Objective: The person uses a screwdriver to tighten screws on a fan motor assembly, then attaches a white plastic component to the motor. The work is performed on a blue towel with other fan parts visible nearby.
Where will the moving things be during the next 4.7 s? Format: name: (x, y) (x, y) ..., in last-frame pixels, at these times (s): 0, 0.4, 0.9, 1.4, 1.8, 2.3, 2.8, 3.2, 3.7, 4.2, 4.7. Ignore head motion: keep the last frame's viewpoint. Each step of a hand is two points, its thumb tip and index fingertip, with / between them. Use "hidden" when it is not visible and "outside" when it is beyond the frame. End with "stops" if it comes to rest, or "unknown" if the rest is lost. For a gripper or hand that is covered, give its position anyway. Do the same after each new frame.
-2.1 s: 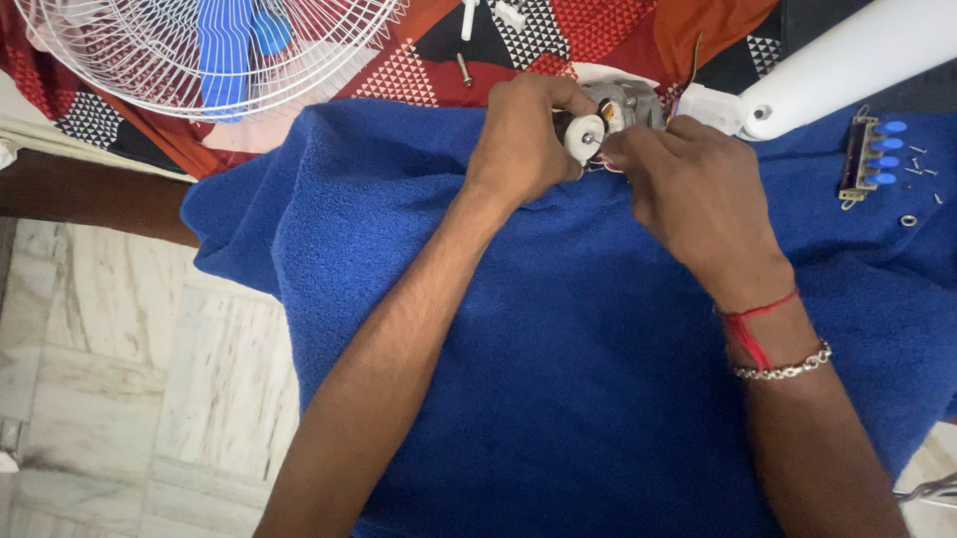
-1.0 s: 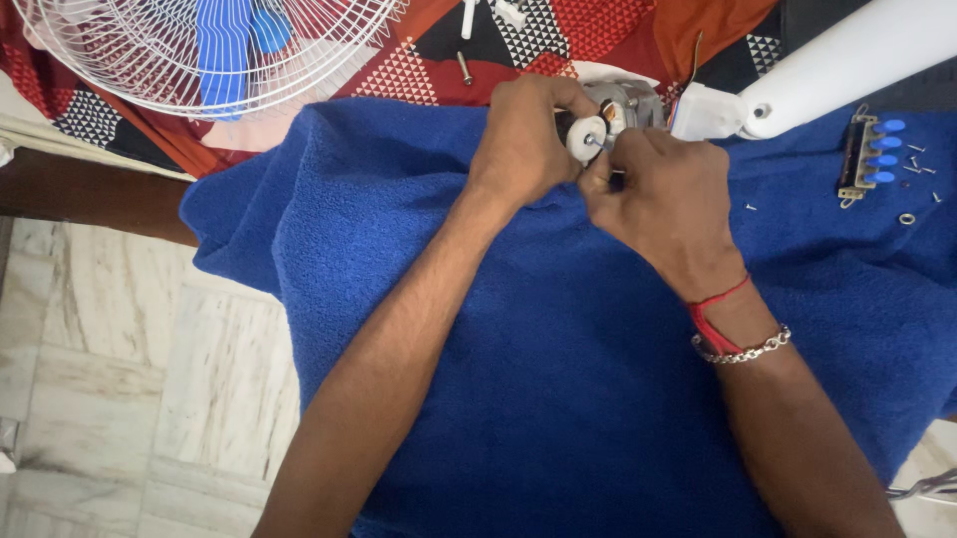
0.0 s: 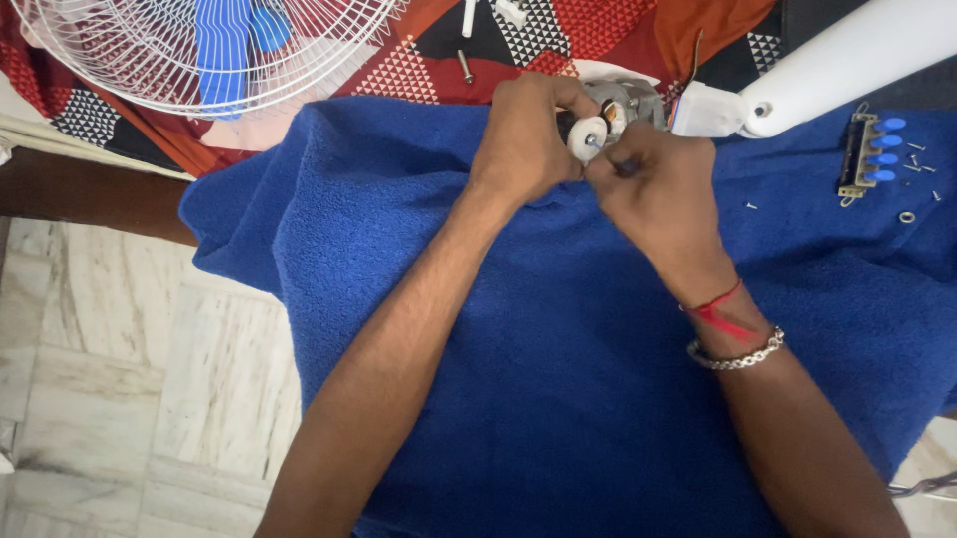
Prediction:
left hand: (590, 160)/(597, 115) (587, 169)/(595, 111) (591, 172)/(599, 118) (590, 177)/(596, 125) (590, 180)/(597, 126) (591, 168)/(597, 120) (593, 166)/(600, 116) (591, 166)/(599, 116) (592, 177)/(599, 126) stops
right hand: (599, 156)/(613, 164) (602, 150)/(615, 162) (593, 150)/(597, 177) (618, 164)/(612, 145) (627, 174)/(607, 150) (610, 160)/(615, 159) (606, 168)/(608, 149) (603, 176)/(608, 147) (606, 163)/(607, 171) (611, 161)/(625, 166) (613, 169)/(631, 168)

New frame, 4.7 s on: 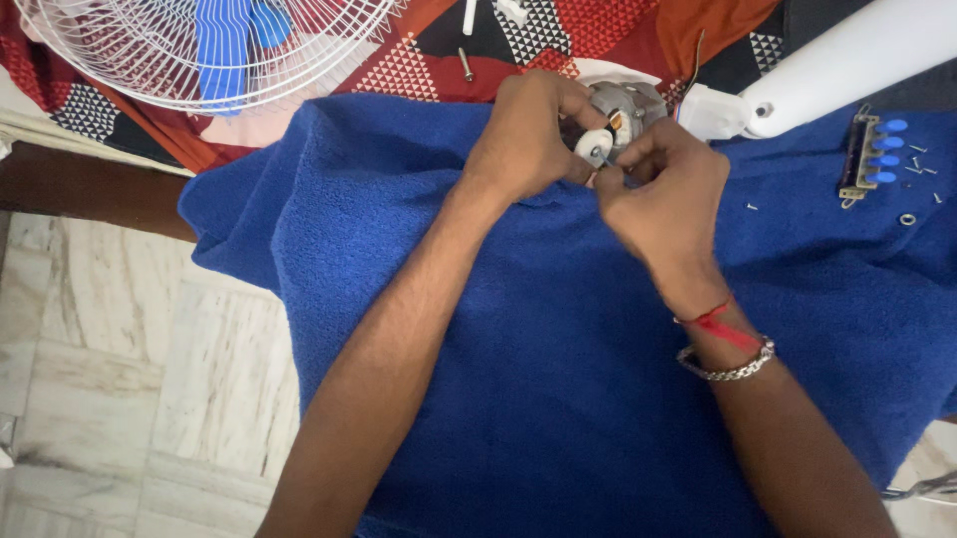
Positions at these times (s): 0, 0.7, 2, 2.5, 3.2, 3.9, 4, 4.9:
small blue screwdriver: hidden (629, 184) (646, 169) (655, 172) (629, 173) hidden hidden hidden

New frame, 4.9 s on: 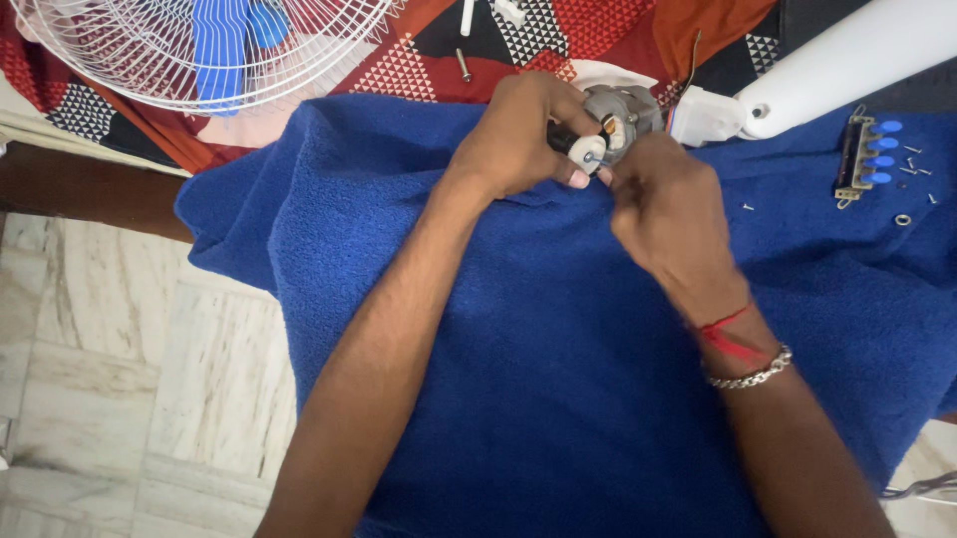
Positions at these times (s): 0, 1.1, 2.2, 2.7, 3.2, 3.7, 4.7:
left hand: (579, 185)/(600, 134) (585, 187)/(581, 135) (584, 183)/(578, 136) stops
right hand: (621, 173)/(623, 178) (615, 167)/(621, 176) (617, 169)/(618, 187) (605, 180)/(619, 170) (618, 168)/(613, 175) (602, 184)/(626, 174) (606, 179)/(624, 193)

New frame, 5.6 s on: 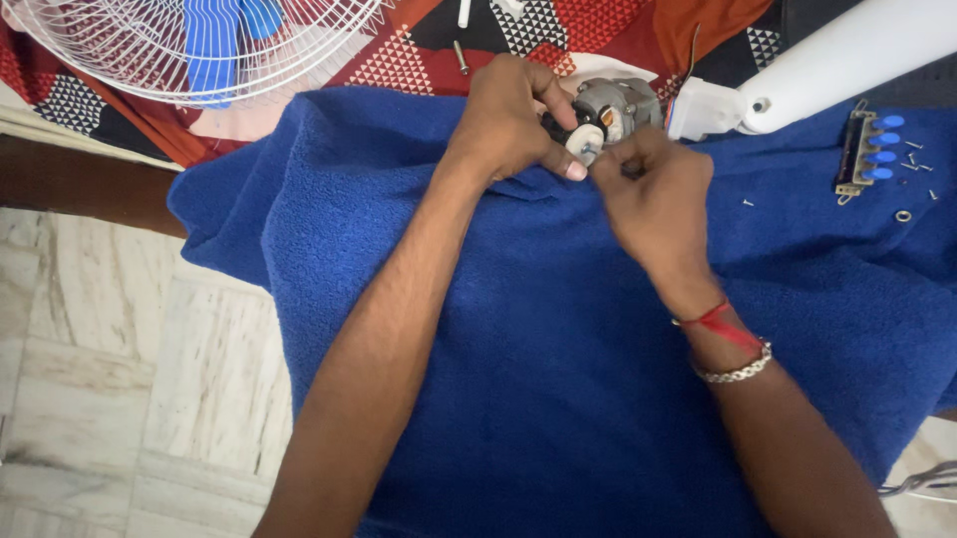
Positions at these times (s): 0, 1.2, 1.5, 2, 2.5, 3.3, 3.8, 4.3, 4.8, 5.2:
grey fan motor with white gear: (609, 114) (605, 113) (604, 113) (606, 113) (603, 111) (604, 110) (601, 106) (597, 115) (593, 112) (588, 115)
small blue screwdriver: (597, 155) (621, 171) (618, 175) (603, 170) (590, 154) (590, 150) (585, 144) (678, 124) (658, 149) (650, 179)
left hand: (575, 175)/(567, 126) (576, 172)/(565, 122) (574, 170)/(566, 120) (573, 168)/(564, 121) (572, 167)/(564, 118) (573, 162)/(562, 116) (572, 156)/(560, 112) (566, 168)/(564, 109) (549, 141)/(576, 106) (551, 154)/(568, 101)
right hand: (603, 152)/(613, 158) (610, 150)/(626, 159) (599, 158)/(622, 167) (594, 167)/(611, 168) (592, 166)/(613, 168) (593, 166)/(601, 150) (594, 167)/(596, 149) (694, 122)/(679, 134) (636, 144)/(642, 141) (659, 157)/(673, 148)

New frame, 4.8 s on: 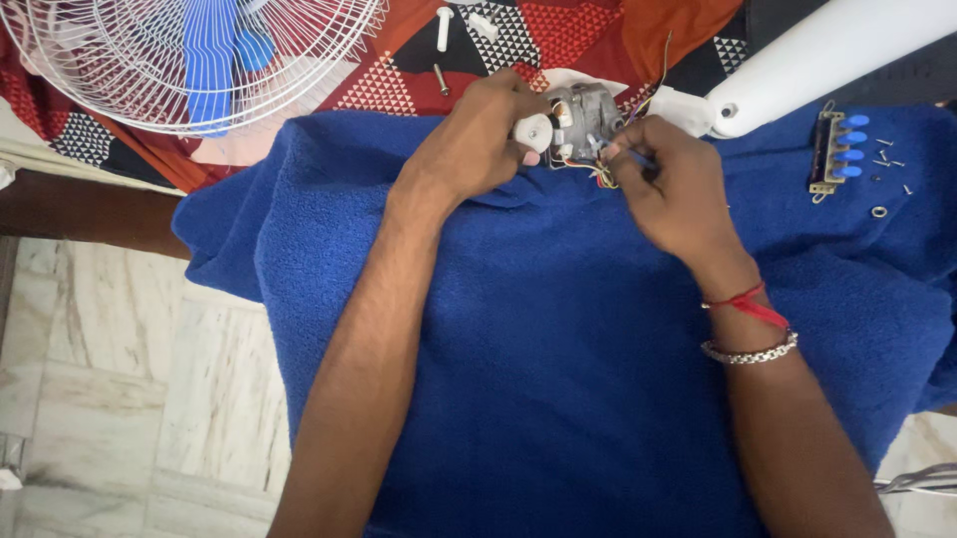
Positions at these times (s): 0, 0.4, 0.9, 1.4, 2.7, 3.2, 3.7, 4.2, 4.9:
small blue screwdriver: (634, 157) (630, 185) (625, 215) (631, 207) (612, 222) stops
white plastic neck joint: (679, 111) (679, 111) (679, 111) (679, 111) (679, 111) (679, 111) (682, 145) (683, 151) (681, 135)
left hand: (531, 152)/(554, 118) (533, 164)/(547, 114) (534, 157)/(518, 117) (521, 151)/(528, 104) (531, 169)/(516, 93) (543, 195)/(538, 98) (529, 179)/(535, 85) (520, 165)/(523, 99) (507, 121)/(488, 122)
right hand: (614, 153)/(619, 149) (637, 164)/(651, 155) (621, 214)/(626, 200) (636, 188)/(631, 172) (720, 188)/(722, 189) (715, 115)/(724, 69) (696, 172)/(692, 145) (690, 173)/(701, 147) (878, 57)/(864, 99)

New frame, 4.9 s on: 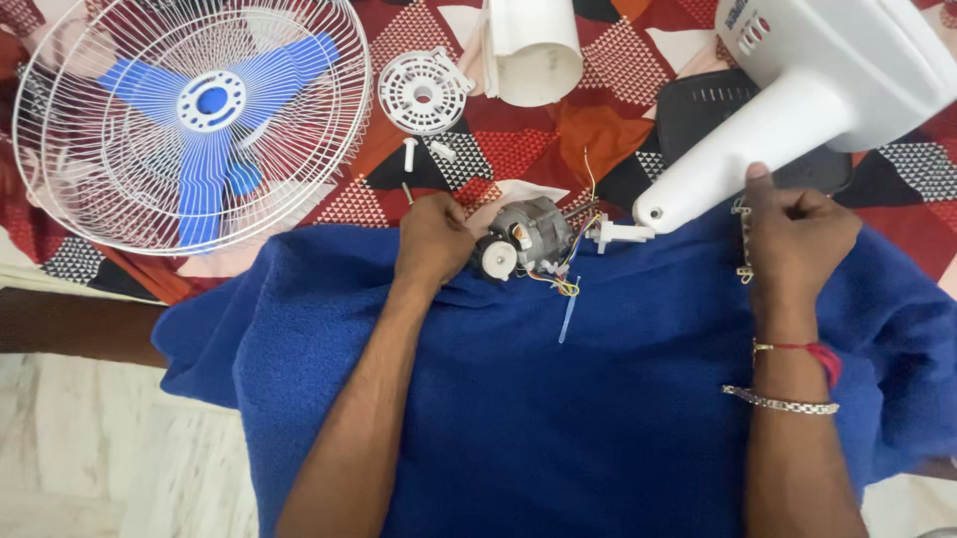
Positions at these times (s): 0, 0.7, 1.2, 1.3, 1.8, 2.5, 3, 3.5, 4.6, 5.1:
grey fan motor with white gear: (523, 239) (519, 233) (515, 213) (498, 191) (502, 182) (506, 222) (503, 217) (488, 201) (520, 219) (522, 215)
white plastic neck joint: (621, 233) (624, 233) (625, 233) (621, 231) (604, 204) (596, 194) (618, 197) (614, 212) (621, 238) (636, 233)
white fan stand: (815, 90) (815, 90) (815, 90) (815, 90) (798, 120) (819, 89) (865, 71) (810, 82) (794, 89) (794, 89)
left hand: (474, 229)/(458, 230) (506, 236)/(474, 217) (493, 204)/(482, 205) (472, 185)/(465, 193) (478, 189)/(470, 186) (485, 213)/(477, 223) (480, 217)/(468, 216) (453, 201)/(452, 205) (525, 249)/(522, 242) (507, 241)/(503, 219)
right hand: (756, 174)/(755, 203) (620, 237)/(632, 221) (702, 197)/(702, 194) (702, 196)/(705, 195) (676, 207)/(691, 191) (679, 175)/(702, 174) (791, 146)/(770, 152) (761, 145)/(740, 165) (613, 191)/(624, 178) (669, 185)/(680, 165)

